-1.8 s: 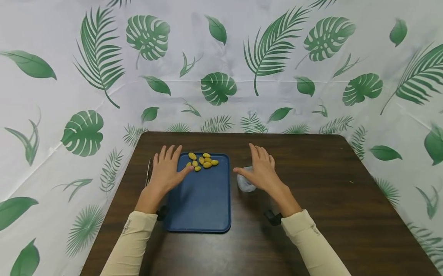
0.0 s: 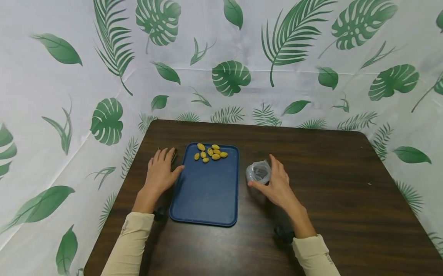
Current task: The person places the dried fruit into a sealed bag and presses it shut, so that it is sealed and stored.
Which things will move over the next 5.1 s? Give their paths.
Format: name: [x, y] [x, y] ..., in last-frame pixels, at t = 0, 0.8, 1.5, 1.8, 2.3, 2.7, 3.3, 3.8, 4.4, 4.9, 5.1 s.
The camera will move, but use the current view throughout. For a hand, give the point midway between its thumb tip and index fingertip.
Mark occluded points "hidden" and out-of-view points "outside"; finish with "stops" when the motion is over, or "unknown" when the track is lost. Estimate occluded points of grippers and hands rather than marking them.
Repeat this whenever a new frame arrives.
metal tongs: [170, 163] [170, 163] [170, 163] [170, 163] [170, 163] [162, 171] [167, 170] [170, 169] [178, 170] [181, 169] [183, 168]
right hand: [262, 168] [260, 170] [261, 172] [262, 171] [263, 172] [260, 176] stops

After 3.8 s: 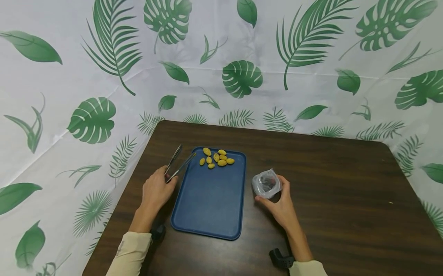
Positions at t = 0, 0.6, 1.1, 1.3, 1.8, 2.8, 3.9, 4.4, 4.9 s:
metal tongs: [169, 176] [179, 176] [183, 175] [185, 173] [187, 172] [193, 172] [203, 169] [219, 171] [225, 171]
yellow dried fruit: [202, 161] [202, 161] [202, 161] [202, 161] [203, 160] [205, 155] [216, 150] [226, 152] [236, 155]
left hand: [175, 174] [181, 178] [185, 176] [186, 175] [187, 174] [188, 172] [197, 170] [203, 173] [213, 175]

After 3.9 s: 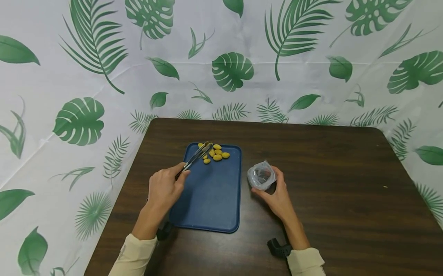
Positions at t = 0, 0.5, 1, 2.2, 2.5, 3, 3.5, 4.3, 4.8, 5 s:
metal tongs: [184, 169] [192, 169] [201, 171] [225, 181] [230, 181] [234, 182] [232, 182] [220, 178] [210, 174] [206, 173]
yellow dried fruit: [209, 146] [219, 147] [229, 150] [257, 164] [261, 166] [263, 170] [266, 179] stops
left hand: [190, 167] [196, 169] [207, 171] [231, 181] [235, 182] [239, 183] [239, 182] [226, 178] [217, 173] [212, 169]

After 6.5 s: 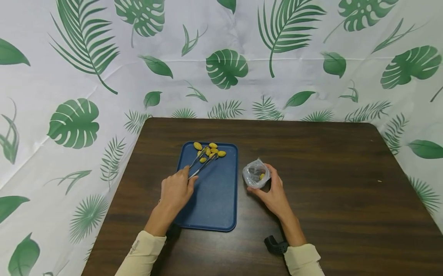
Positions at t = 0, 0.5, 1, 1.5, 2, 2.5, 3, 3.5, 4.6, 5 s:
metal tongs: [193, 172] [191, 173] [188, 174] [189, 173] [188, 170] [188, 170] [191, 169] [200, 171] [216, 176] [224, 180]
yellow dried fruit: [203, 160] [203, 160] [202, 159] [206, 157] [207, 150] [209, 147] [214, 145] [225, 150] [243, 158] [251, 163]
left hand: [195, 171] [193, 174] [190, 178] [192, 176] [191, 173] [193, 171] [196, 169] [204, 172] [221, 178] [229, 181]

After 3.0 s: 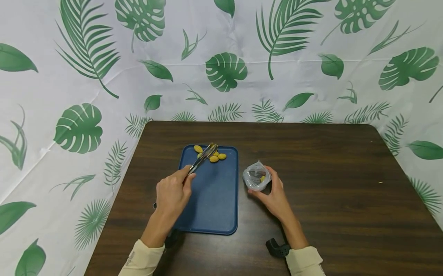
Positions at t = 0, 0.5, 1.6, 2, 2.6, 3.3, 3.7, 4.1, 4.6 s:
metal tongs: [191, 170] [200, 172] [216, 177] [224, 181] [228, 182] [220, 178] [213, 177] [206, 175] [203, 173]
yellow dried fruit: [214, 146] [225, 151] [243, 159] [251, 164] [256, 167] [253, 184] stops
left hand: [196, 171] [204, 173] [221, 179] [229, 182] [233, 183] [226, 179] [218, 176] [212, 174] [208, 173]

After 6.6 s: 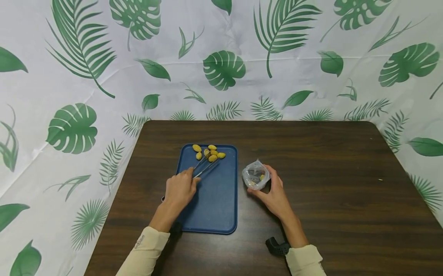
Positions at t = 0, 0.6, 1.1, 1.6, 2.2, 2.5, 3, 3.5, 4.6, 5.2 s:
metal tongs: [195, 174] [196, 175] [193, 176] [190, 174] [191, 173] [192, 173] [197, 175] [203, 178] [219, 180] [225, 181]
yellow dried fruit: [213, 159] [214, 159] [212, 159] [212, 154] [214, 151] [215, 150] [223, 153] [232, 158] [249, 163] [256, 166]
left hand: [199, 173] [199, 177] [198, 177] [195, 174] [196, 172] [197, 172] [202, 174] [210, 178] [225, 180] [231, 182]

